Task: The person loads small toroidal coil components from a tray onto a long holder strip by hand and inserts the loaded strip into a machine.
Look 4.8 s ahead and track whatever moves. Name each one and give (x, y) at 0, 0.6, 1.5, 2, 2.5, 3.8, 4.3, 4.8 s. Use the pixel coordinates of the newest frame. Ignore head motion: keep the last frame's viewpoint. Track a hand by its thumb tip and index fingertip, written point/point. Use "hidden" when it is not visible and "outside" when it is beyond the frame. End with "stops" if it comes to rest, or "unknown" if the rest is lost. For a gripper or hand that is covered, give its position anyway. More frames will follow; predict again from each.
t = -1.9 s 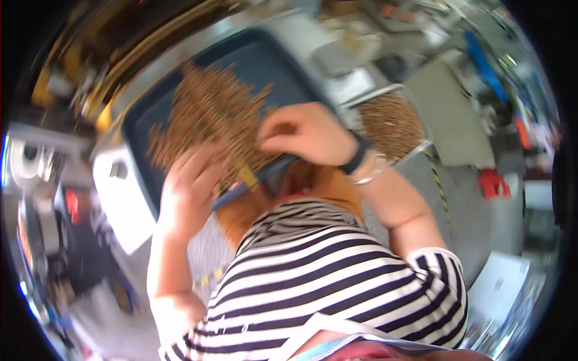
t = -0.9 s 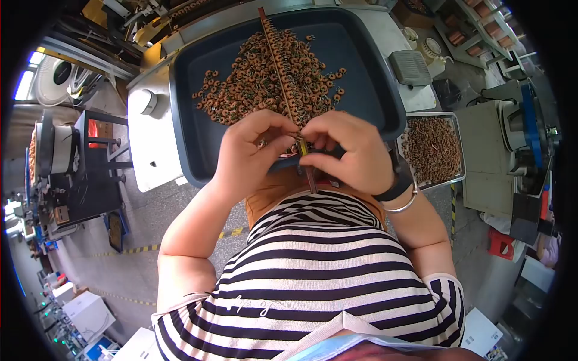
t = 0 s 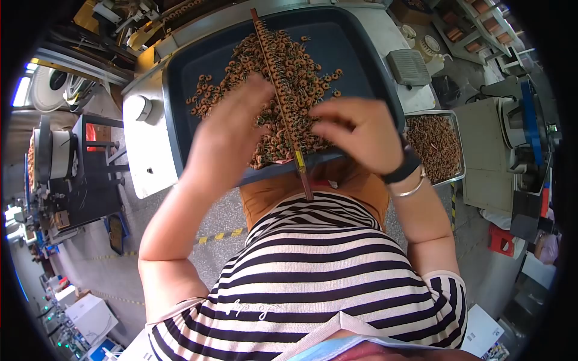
long brown and yellow holder strip: (185, 8) (185, 8) hidden hidden hidden outside (296, 67) (358, 72)
left hand: (259, 129)/(273, 89) (212, 92)/(217, 80) (271, 164)/(280, 152) (287, 169)/(300, 145) (288, 170)/(299, 146) (138, 31)/(140, 29) (181, 7)/(189, 7) (292, 172)/(294, 159)
right hand: (321, 129)/(319, 115) (338, 80)/(337, 74) (311, 164)/(311, 148) (314, 172)/(316, 161) (311, 172)/(313, 164) outside (395, 171)/(397, 167) (386, 168)/(380, 170)

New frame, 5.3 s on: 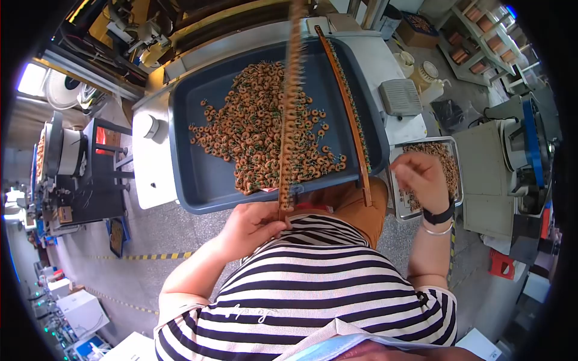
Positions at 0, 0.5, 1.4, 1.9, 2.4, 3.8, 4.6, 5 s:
long brown and yellow holder strip: (290, 104) (317, 121) (236, 21) (237, 19) (238, 18) (255, 63) (255, 63) hidden
long brown and yellow holder strip: (350, 108) (350, 108) (350, 108) (350, 108) (350, 108) (350, 108) (345, 107) (367, 110)
left hand: (282, 223)/(289, 210) (211, 193)/(218, 180) (158, 52)/(158, 50) (170, 59)/(163, 47) (179, 64)/(173, 47) (395, 332)/(413, 320) (338, 157)/(359, 130) (282, 72)/(291, 27)
right hand: (397, 167)/(393, 166) (423, 42)/(407, 42) outside outside/(314, 0) outside (412, 144)/(404, 141) (370, 196)/(360, 188) (451, 196)/(441, 188)

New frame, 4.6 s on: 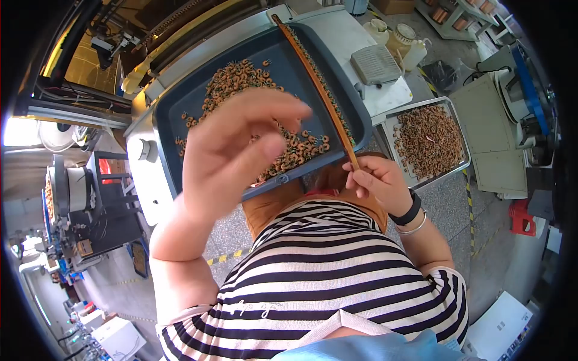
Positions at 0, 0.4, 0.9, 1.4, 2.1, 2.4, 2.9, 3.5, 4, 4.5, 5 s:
long brown and yellow holder strip: (321, 88) (342, 85) (409, 170) (401, 148) (396, 156) (400, 148) (417, 134) (390, 161) (263, 108) (255, 122) (255, 123)
left hand: (279, 141)/(298, 108) (238, 70)/(232, 27) (360, 197)/(362, 206) (373, 172)/(371, 179) (378, 175)/(374, 183) (373, 165)/(371, 175) (399, 153)/(392, 157) (355, 184)/(351, 192) (296, 217)/(301, 208) (274, 214)/(269, 208) (182, 117)/(181, 115)
right hand: (357, 174)/(347, 167) (448, 158)/(436, 151) (483, 143)/(476, 134) (427, 148)/(421, 151) (435, 142)/(433, 143) (443, 146)/(442, 145) (411, 148)/(407, 152) (440, 142)/(437, 142) (445, 93)/(440, 86) (297, 98)/(291, 89) (296, 91)/(292, 84)

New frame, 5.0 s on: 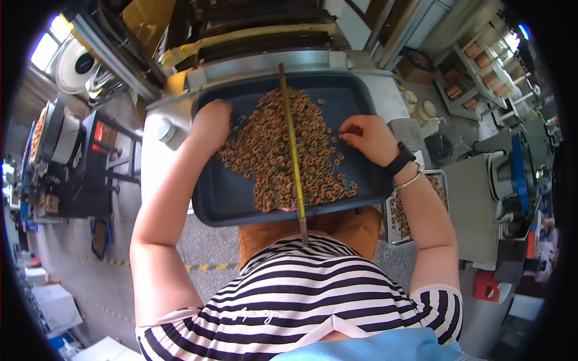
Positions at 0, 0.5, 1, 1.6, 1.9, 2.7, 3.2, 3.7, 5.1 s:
left hand: (226, 117)/(224, 115) (267, 78)/(272, 76) (270, 81)/(276, 77) (276, 89)/(283, 76) (277, 91)/(284, 78) (260, 98)/(264, 90) (267, 89)/(272, 85) (266, 108)/(274, 103) (260, 106)/(264, 98)
right hand: (346, 138)/(344, 130) (297, 83)/(296, 81) (288, 80)/(286, 75) (290, 94)/(290, 91) (289, 85)/(290, 81) (325, 104)/(324, 100) (304, 93)/(305, 92) (289, 94)/(289, 90) (313, 95)/(309, 87)

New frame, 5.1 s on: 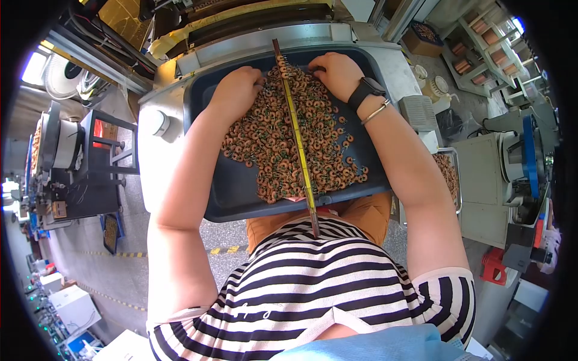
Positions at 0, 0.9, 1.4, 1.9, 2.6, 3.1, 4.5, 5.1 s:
left hand: (258, 87)/(261, 78) (268, 87)/(272, 78) (272, 91)/(274, 86) (277, 90)/(288, 68) (252, 97)/(255, 91) (241, 99)/(243, 90) (272, 95)/(275, 83) (272, 104)/(278, 95)
right hand: (316, 71)/(311, 63) (295, 89)/(296, 86) (294, 81)/(292, 71) (298, 98)/(296, 94) (328, 90)/(321, 82) (332, 80)/(324, 70) (293, 97)/(294, 86) (304, 99)/(304, 93)

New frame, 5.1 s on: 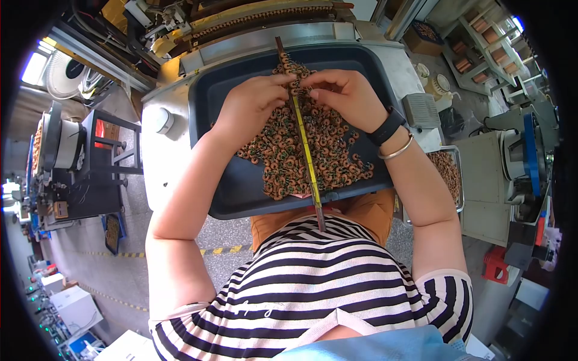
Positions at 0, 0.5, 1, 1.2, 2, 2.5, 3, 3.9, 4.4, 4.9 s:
left hand: (279, 101)/(285, 92) (277, 102)/(284, 97) (280, 91)/(282, 83) (289, 95)/(290, 78) (285, 96)/(295, 78) (260, 98)/(262, 89) (256, 102)/(254, 93) (273, 120)/(285, 114) (274, 124)/(287, 116) (276, 119)/(286, 113)
right hand: (311, 95)/(311, 90) (303, 110)/(306, 108) (306, 91)/(306, 82) (301, 100)/(299, 89) (304, 105)/(304, 98) (331, 86)/(326, 78) (343, 88)/(342, 82) (309, 118)/(308, 115) (305, 118)/(306, 111) (306, 111)/(308, 102)

